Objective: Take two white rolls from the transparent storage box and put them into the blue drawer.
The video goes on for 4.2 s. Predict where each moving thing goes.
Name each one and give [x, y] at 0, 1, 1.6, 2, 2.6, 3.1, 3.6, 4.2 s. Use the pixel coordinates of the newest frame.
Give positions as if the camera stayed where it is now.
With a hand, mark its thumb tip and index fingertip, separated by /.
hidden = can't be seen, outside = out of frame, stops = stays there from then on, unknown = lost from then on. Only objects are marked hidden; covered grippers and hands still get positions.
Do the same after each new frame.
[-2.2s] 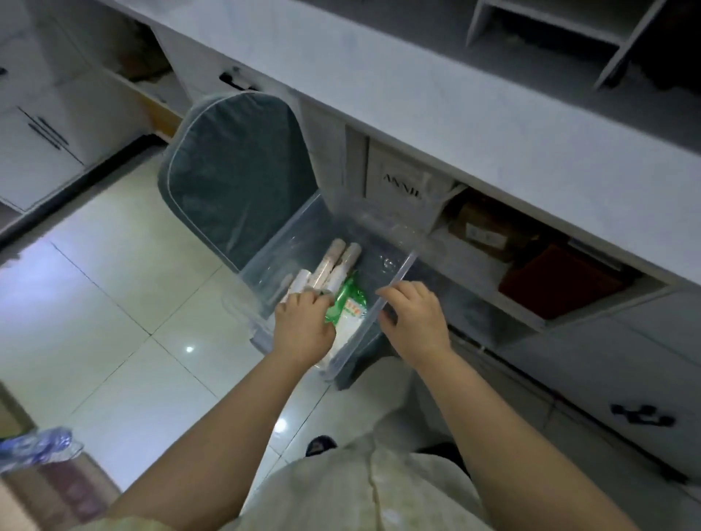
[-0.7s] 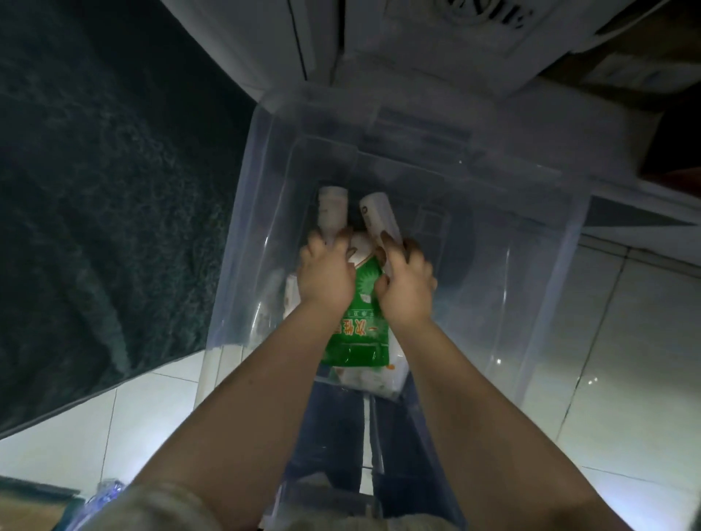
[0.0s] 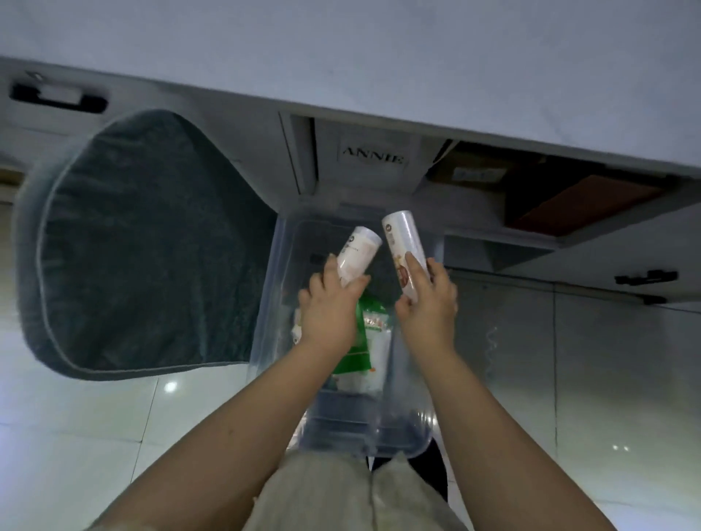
white roll with pale label: [353, 261] outside outside outside outside outside outside outside
white roll with brown printed label: [406, 252] outside outside outside outside outside stops
left hand: [342, 308]/[366, 269] outside outside outside outside outside outside outside
right hand: [404, 302]/[408, 257] outside outside outside outside outside outside outside

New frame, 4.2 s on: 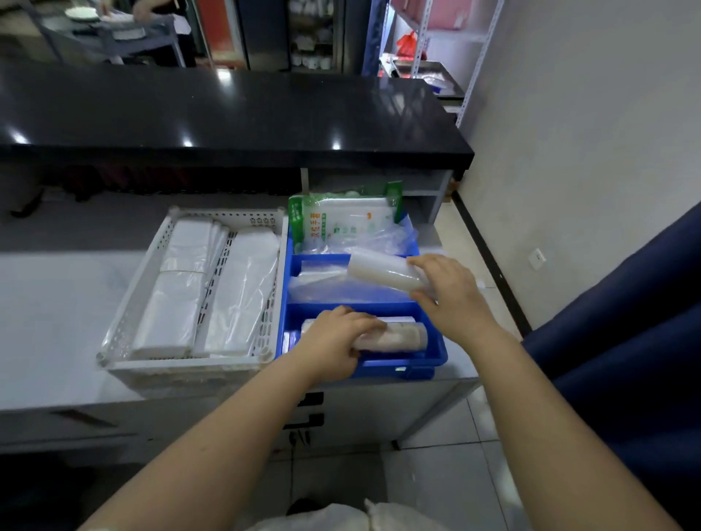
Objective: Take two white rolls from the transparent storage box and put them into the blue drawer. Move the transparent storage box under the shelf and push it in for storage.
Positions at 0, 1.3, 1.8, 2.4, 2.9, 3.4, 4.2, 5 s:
plain translucent white roll: [403, 276] hidden hidden hidden hidden hidden [358, 330] [358, 330]
left hand: [361, 350]/[385, 322] outside unknown
right hand: [413, 293]/[410, 259] outside outside outside outside outside unknown

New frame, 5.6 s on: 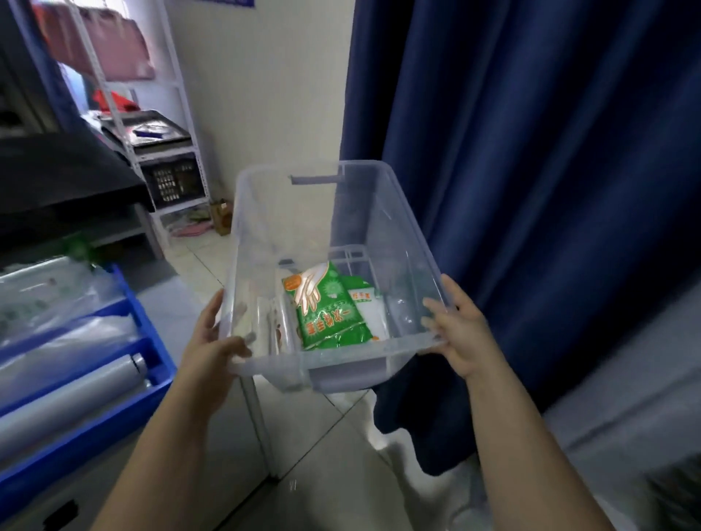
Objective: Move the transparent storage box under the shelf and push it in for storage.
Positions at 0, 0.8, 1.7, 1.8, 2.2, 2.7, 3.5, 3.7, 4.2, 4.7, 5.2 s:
transparent storage box: [331, 276] [258, 178] [151, 145] [135, 141] [75, 134] [20, 131] [16, 121] [26, 127] [55, 135] [88, 145] [110, 161]
left hand: [250, 354]/[229, 290] [235, 205]/[213, 176] [136, 151]/[111, 140] [120, 147]/[95, 138] [58, 133]/[32, 124] outside outside outside [6, 113]/[24, 113] [53, 123]/[60, 124] [80, 139]/[87, 140]
right hand: [427, 314]/[440, 276] [320, 173]/[310, 157] [192, 124]/[187, 117] [175, 119]/[170, 112] [115, 113]/[110, 108] [52, 108]/[52, 107] [34, 110]/[44, 110] [35, 113]/[46, 114] [35, 127]/[47, 129] [65, 141]/[82, 142] [92, 158]/[106, 159]

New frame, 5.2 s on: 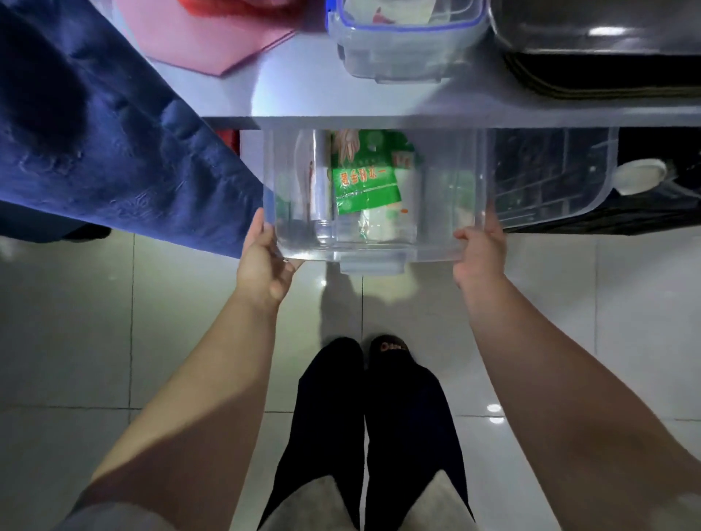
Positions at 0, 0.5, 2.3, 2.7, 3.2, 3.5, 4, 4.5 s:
transparent storage box: [376, 192] [385, 182] [355, 198] stops
transparent box lid: [545, 175] [545, 175] [496, 213] [484, 219] [413, 220] [357, 201] [345, 197] [371, 198]
left hand: [272, 227]/[278, 204] [404, 245]/[403, 217] [439, 245]/[469, 181] [410, 271]/[407, 189] [304, 283]/[295, 228] [257, 252]/[249, 220] [255, 262]/[258, 256] [272, 246]/[277, 256]
right hand: [455, 240]/[480, 201] [553, 286]/[540, 275] [506, 282]/[513, 274] [507, 309]/[520, 297] [496, 306]/[532, 289] [451, 237]/[483, 212] [448, 238]/[452, 225] [468, 247]/[463, 252]

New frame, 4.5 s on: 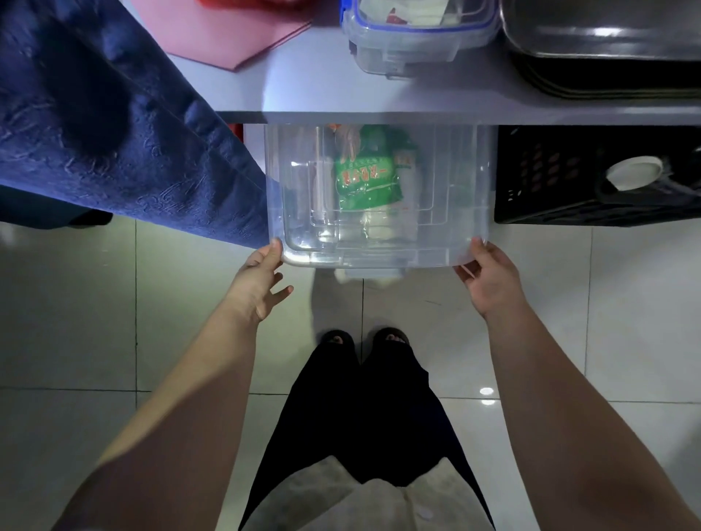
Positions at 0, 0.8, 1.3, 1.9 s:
transparent storage box: [378, 197] [376, 181] [369, 175] [372, 166]
transparent box lid: [379, 193] [375, 177] [366, 170] [374, 161]
left hand: [282, 237]/[287, 247] [348, 248]/[360, 211] [350, 229]/[347, 198] [379, 213]/[381, 180]
right hand: [471, 240]/[465, 245] [398, 238]/[390, 209] [390, 234]/[390, 200] [406, 209]/[406, 182]

